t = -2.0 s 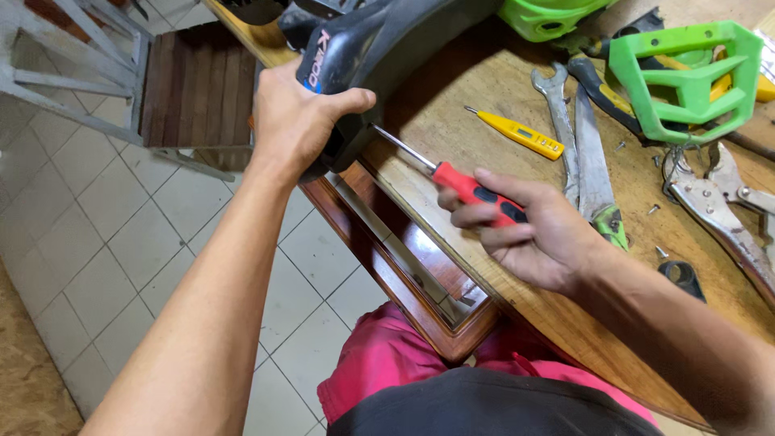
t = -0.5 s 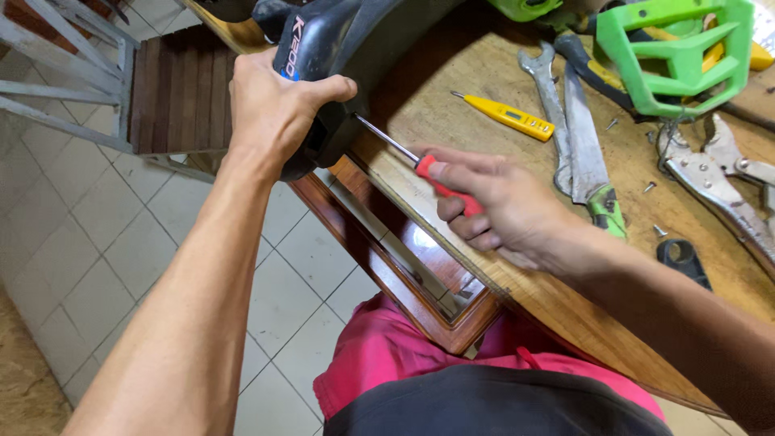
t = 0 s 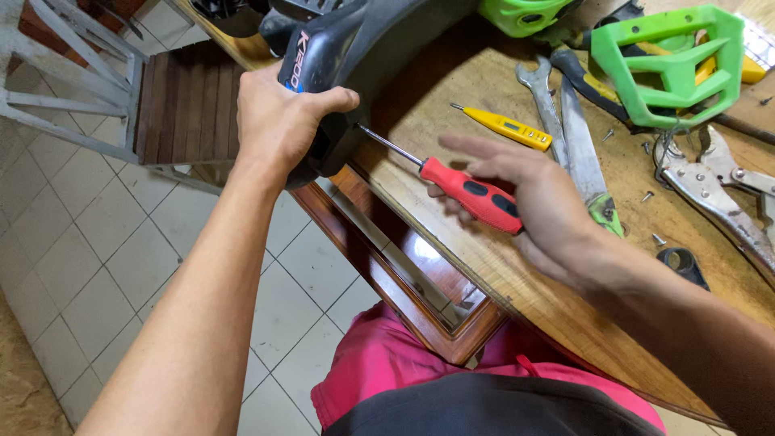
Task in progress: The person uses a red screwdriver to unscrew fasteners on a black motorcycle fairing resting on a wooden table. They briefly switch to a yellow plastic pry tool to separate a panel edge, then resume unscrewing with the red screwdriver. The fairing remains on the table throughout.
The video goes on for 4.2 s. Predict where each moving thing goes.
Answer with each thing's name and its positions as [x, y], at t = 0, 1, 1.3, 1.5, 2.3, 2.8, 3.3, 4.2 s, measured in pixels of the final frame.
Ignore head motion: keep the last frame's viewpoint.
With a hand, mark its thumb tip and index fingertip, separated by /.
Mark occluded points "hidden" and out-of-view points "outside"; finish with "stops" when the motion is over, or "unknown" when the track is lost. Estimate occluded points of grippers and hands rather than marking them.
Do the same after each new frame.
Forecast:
black and green toy motorcycle body: [387, 34] [385, 40] [384, 38] [384, 40] [381, 41] [383, 42] [380, 46] [381, 49]
right hand: [473, 163]/[434, 134] [466, 167]/[433, 159] [446, 179]/[438, 169] [446, 190]/[437, 141] [444, 185]/[441, 135] [465, 153]/[415, 167] [502, 142]/[452, 143] [501, 138]/[451, 172]

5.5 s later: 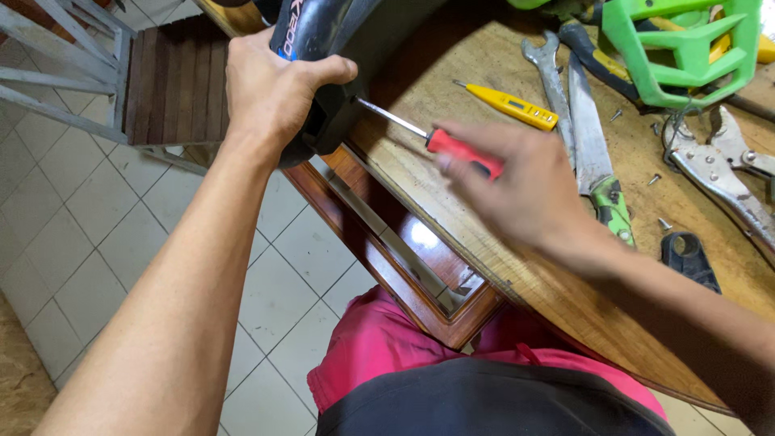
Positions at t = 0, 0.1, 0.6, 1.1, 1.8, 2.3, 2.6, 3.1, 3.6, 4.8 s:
black and green toy motorcycle body: [381, 22] [380, 23] [381, 23] [383, 28] [380, 28] [383, 28] [382, 31] [383, 31] [390, 1] outside
right hand: [457, 147]/[460, 99] [497, 95]/[464, 96] [470, 150]/[468, 137] [488, 121]/[446, 153] [493, 124]/[445, 147] [461, 155]/[471, 125] [502, 124]/[448, 147] [464, 159]/[467, 135] [480, 116]/[435, 155] [450, 157]/[444, 134]

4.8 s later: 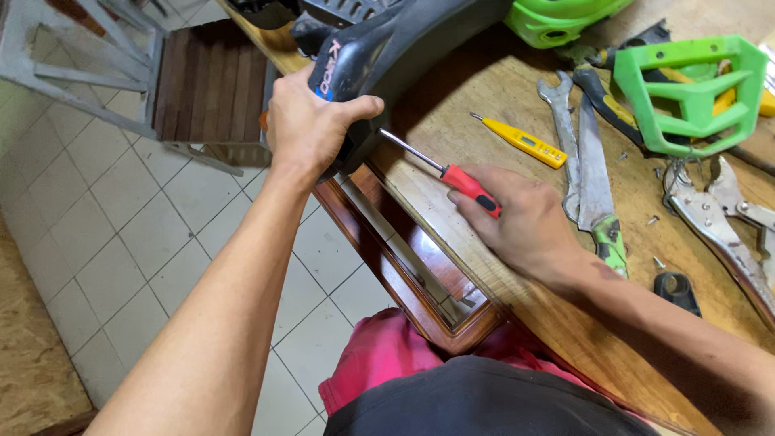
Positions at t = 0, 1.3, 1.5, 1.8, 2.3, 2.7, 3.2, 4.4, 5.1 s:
right hand: [467, 186]/[462, 161] [493, 165]/[459, 187] [479, 166]/[460, 185] [484, 174]/[467, 164] [480, 162]/[445, 192] [472, 175]/[463, 167] [475, 168]/[455, 178] [514, 139]/[460, 148] [474, 167]/[461, 164]

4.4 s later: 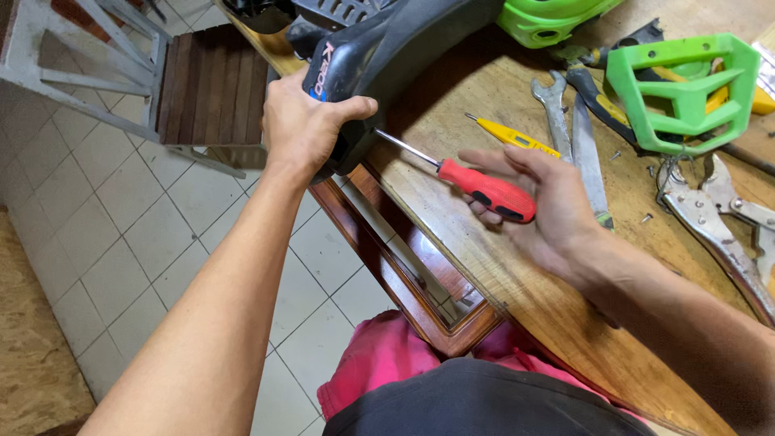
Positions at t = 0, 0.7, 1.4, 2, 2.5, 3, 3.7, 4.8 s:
red-handled screwdriver: [453, 173] [452, 173] [451, 178] [453, 181] [468, 186] [465, 197] [510, 188] [506, 208]
black and green toy motorcycle body: [418, 29] [416, 30] [418, 29] [420, 32] [428, 16] [435, 10] [435, 10] outside
left hand: [368, 108]/[344, 86] [366, 104]/[342, 89] [365, 106]/[341, 92] [367, 107]/[344, 93] [360, 114]/[337, 93] [369, 184]/[343, 157] [367, 183]/[274, 144] [339, 147]/[307, 151]
right hand: [504, 138]/[452, 149] [465, 166]/[454, 164] [453, 192]/[451, 170] [456, 200]/[453, 173] [478, 203]/[473, 179] [485, 203]/[470, 196] [506, 204]/[522, 183] [522, 157]/[534, 132]

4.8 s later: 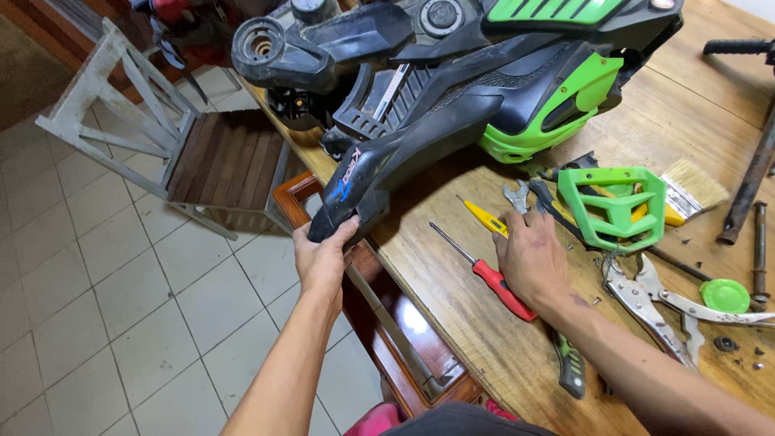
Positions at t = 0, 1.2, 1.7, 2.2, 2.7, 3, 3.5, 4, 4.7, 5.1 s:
yellow pen-shaped tester tool: [487, 218] [408, 241] [409, 238] [411, 237] [407, 238] [406, 239] [407, 236] [409, 236] [407, 234] [406, 240]
right hand: [496, 241]/[505, 223] [411, 244]/[416, 257] [410, 244]/[417, 247] [414, 245]/[415, 242] [410, 240]/[403, 254] [412, 242]/[402, 254] [413, 241]/[406, 254] [410, 238]/[410, 249] [410, 237]/[404, 250] [414, 237]/[402, 253]

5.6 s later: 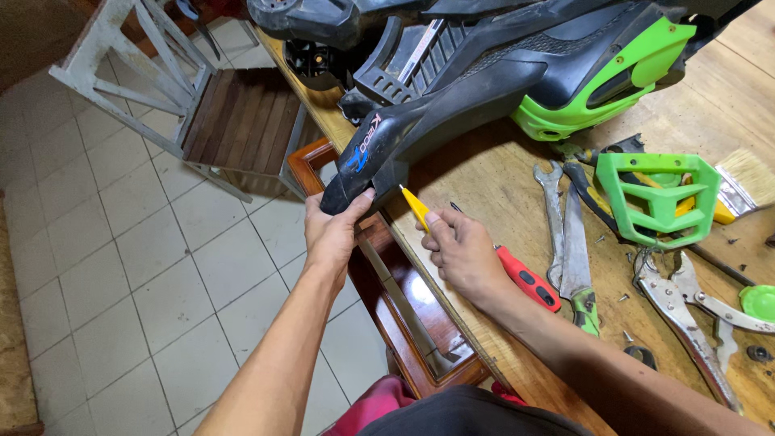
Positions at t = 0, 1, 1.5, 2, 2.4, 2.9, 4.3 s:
right hand: [428, 216]/[417, 229] [425, 218]/[419, 233] [425, 218]/[418, 225] [426, 218]/[430, 210] [424, 221]/[424, 207] [427, 215]/[426, 196] [422, 208]/[424, 205]

